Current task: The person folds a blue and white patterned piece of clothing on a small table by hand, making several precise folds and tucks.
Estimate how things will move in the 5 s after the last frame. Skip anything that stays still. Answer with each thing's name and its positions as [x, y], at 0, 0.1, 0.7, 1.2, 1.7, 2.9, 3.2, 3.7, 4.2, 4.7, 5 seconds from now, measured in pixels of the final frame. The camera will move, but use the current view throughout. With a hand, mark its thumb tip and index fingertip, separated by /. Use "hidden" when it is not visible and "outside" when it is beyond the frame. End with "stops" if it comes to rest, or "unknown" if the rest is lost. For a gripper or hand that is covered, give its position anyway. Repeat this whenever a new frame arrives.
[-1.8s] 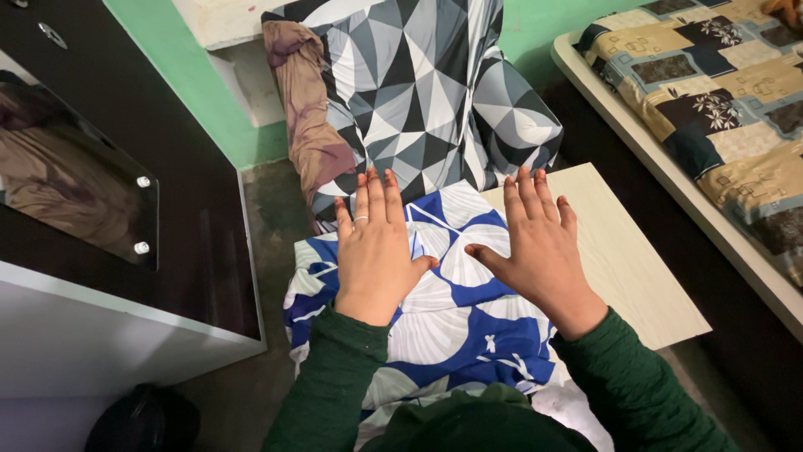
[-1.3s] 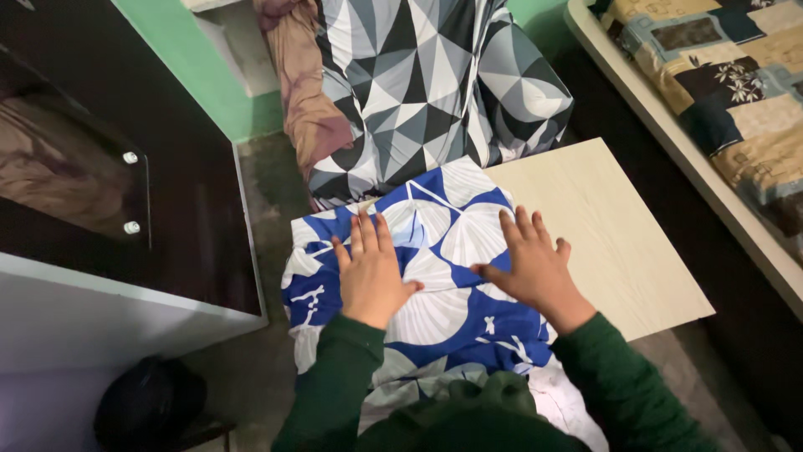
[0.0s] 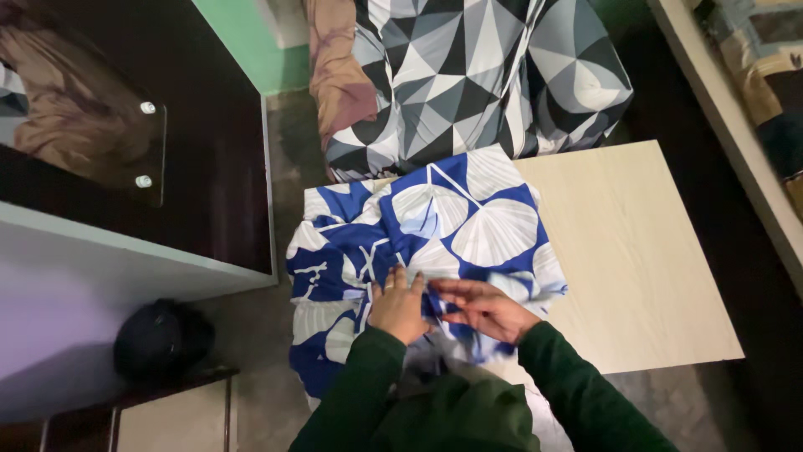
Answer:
blue and white patterned garment: [420, 257] [407, 256] [399, 241] [447, 278] [515, 337] [582, 312] [581, 299] [582, 325] [548, 356] [638, 368] [554, 341]
left hand: [433, 329]/[418, 272] [431, 319]/[414, 262] [368, 273]/[363, 270] [557, 163]/[604, 138] [606, 349]/[563, 266] [542, 338]/[547, 269] [497, 285]/[503, 283] [444, 151]/[452, 156] [760, 326]/[762, 233] [538, 262]/[531, 257] [682, 286]/[697, 275]
right hand: [465, 304]/[436, 285] [476, 297]/[438, 267] outside/[763, 116] [509, 273]/[503, 250] [798, 186]/[757, 194] outside outside [802, 271]/outside [655, 270]/[649, 249] outside [650, 317]/[695, 250]

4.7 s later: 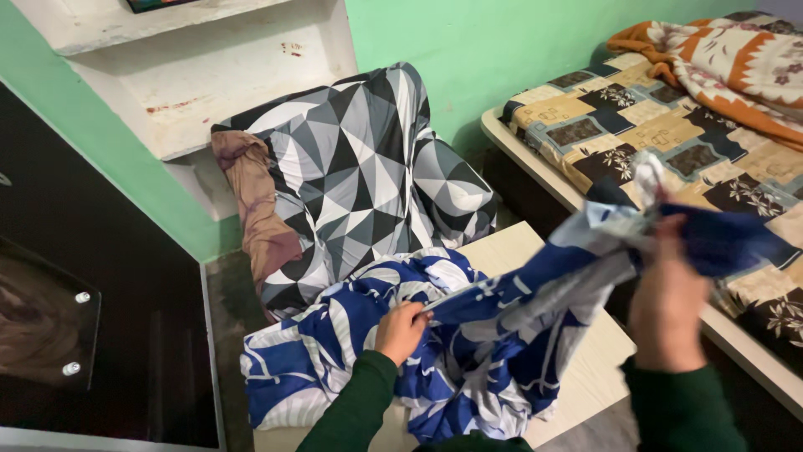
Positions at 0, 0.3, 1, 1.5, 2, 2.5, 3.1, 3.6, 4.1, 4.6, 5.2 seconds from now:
blue and white patterned garment: [458, 339] [402, 336] [482, 320] [485, 323] [430, 332] [457, 324] [398, 334] [387, 326] [375, 339] [375, 327] [382, 333]
left hand: [429, 314]/[424, 312] [486, 289]/[494, 281] [468, 363]/[450, 311] [434, 295]/[424, 275] [488, 282]/[489, 262] [372, 293]/[366, 273] [331, 322]/[331, 308] [312, 347]/[296, 335] [301, 357]/[290, 344] [210, 318]/[209, 311] [293, 280]/[289, 271]
right hand: [652, 222]/[638, 202] [491, 321]/[497, 269] outside/[740, 201] [712, 227]/[709, 213] [509, 296]/[501, 261] [578, 252]/[563, 239] [414, 349]/[419, 267] [328, 360]/[326, 347] [304, 308]/[292, 299] [322, 360]/[316, 351] [421, 290]/[417, 286]

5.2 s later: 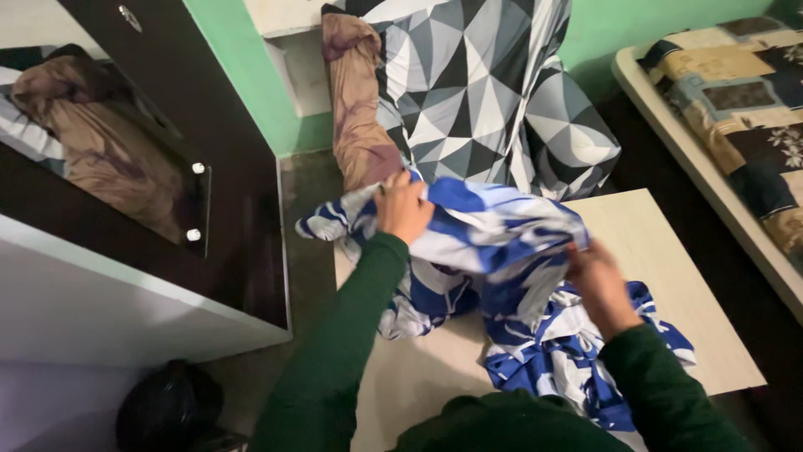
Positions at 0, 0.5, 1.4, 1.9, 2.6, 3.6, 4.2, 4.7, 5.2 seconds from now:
blue and white patterned garment: [514, 282] [573, 301] [546, 301] [565, 321] [560, 365] [524, 338] [550, 343] [480, 364] [445, 349]
left hand: [427, 203]/[424, 192] [445, 266]/[438, 257] [462, 300]/[467, 282] [491, 315]/[493, 301] [505, 426]/[515, 401] [448, 348]/[466, 342] [497, 384]/[498, 370] [396, 375]/[385, 356] [400, 426]/[401, 409]
right hand: [572, 249]/[564, 243] [772, 246]/[788, 237] [733, 301]/[724, 289] [611, 350]/[662, 300] [496, 447]/[485, 359] [480, 396]/[536, 331] [559, 384]/[552, 361] outside [385, 423]/[413, 380]

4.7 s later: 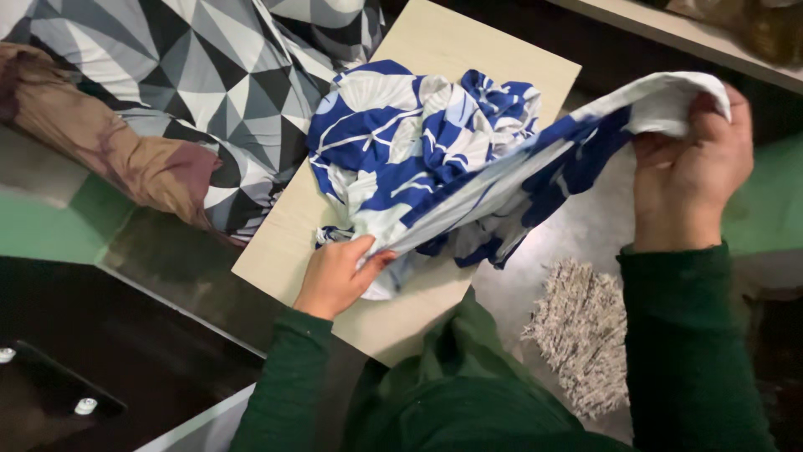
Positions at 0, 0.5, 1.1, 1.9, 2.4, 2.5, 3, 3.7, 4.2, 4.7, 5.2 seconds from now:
blue and white patterned garment: [439, 176] [409, 190] [434, 190] [455, 187] [404, 166] [400, 165] [417, 182] [386, 190] [415, 195] [384, 181] [383, 192]
left hand: [393, 256]/[371, 256] [435, 272]/[423, 264] [410, 258]/[402, 241] [316, 218]/[326, 191] [411, 245]/[415, 216] [400, 242]/[405, 214] [356, 242]/[361, 237] [376, 261]/[390, 245] [271, 195]/[281, 166] [411, 266]/[405, 255] [380, 247]/[383, 223]
right hand: [688, 107]/[696, 77] [423, 284]/[409, 238] [452, 243]/[451, 235] [681, 163]/[693, 155] [457, 252]/[450, 218] [481, 234]/[476, 213] [612, 185]/[609, 163] [452, 258]/[446, 230] [696, 215]/[689, 194] [384, 309]/[396, 226] [450, 264]/[448, 269]

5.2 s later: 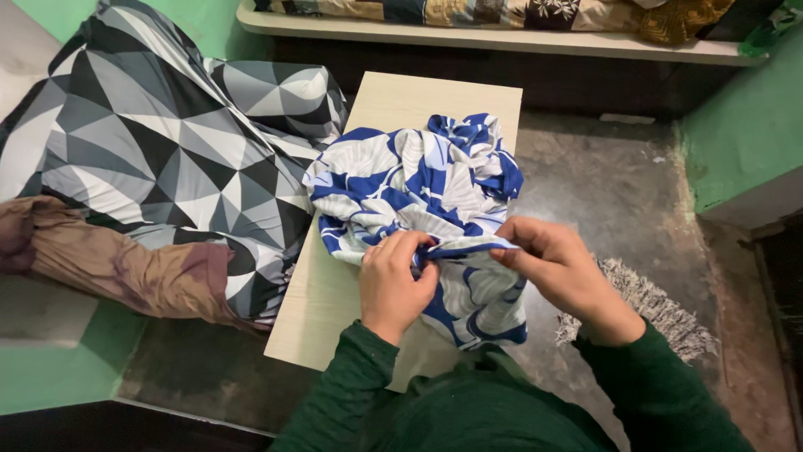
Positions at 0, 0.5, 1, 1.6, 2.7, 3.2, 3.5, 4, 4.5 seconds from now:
blue and white patterned garment: [420, 213] [430, 218] [425, 209] [420, 206] [425, 198] [451, 200] [434, 185] [377, 171] [353, 188]
left hand: [430, 261]/[427, 240] [428, 282]/[428, 267] [434, 262]/[410, 227] [464, 299]/[457, 265] [459, 277]/[463, 259] [403, 260]/[411, 257] [465, 231]/[450, 200] [394, 231]/[406, 221] [387, 293]/[395, 271]
right hand: [496, 253]/[496, 259] [532, 236]/[525, 251] [499, 253]/[495, 267] [481, 261]/[480, 271] [483, 285]/[469, 249] [558, 201]/[561, 185] [482, 230]/[470, 197] [428, 252]/[430, 228] [415, 266]/[399, 234]

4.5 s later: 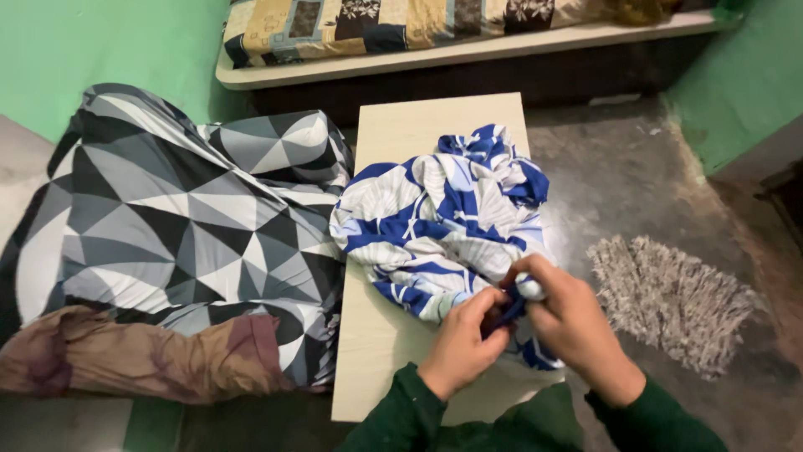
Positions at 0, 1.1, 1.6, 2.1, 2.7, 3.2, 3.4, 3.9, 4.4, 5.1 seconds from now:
blue and white patterned garment: [445, 239] [487, 254] [456, 261] [432, 254] [443, 243] [482, 249] [482, 242] [484, 233] [450, 238] [433, 236]
left hand: [509, 334]/[510, 310] [450, 306]/[455, 295] [448, 279]/[448, 271] [473, 293]/[464, 283] [402, 262]/[402, 253] [429, 304]/[436, 294] [388, 274]/[394, 263] [190, 237]/[189, 225] [436, 255]/[431, 251] [472, 275]/[470, 251]
right hand: [537, 302]/[513, 274] [625, 239]/[639, 224] [528, 283]/[503, 243] [508, 309]/[490, 292] [525, 295]/[500, 272] [705, 188]/[709, 188] [709, 183]/[718, 172] [753, 177]/[767, 179] [547, 259]/[526, 202] [504, 269]/[484, 244]

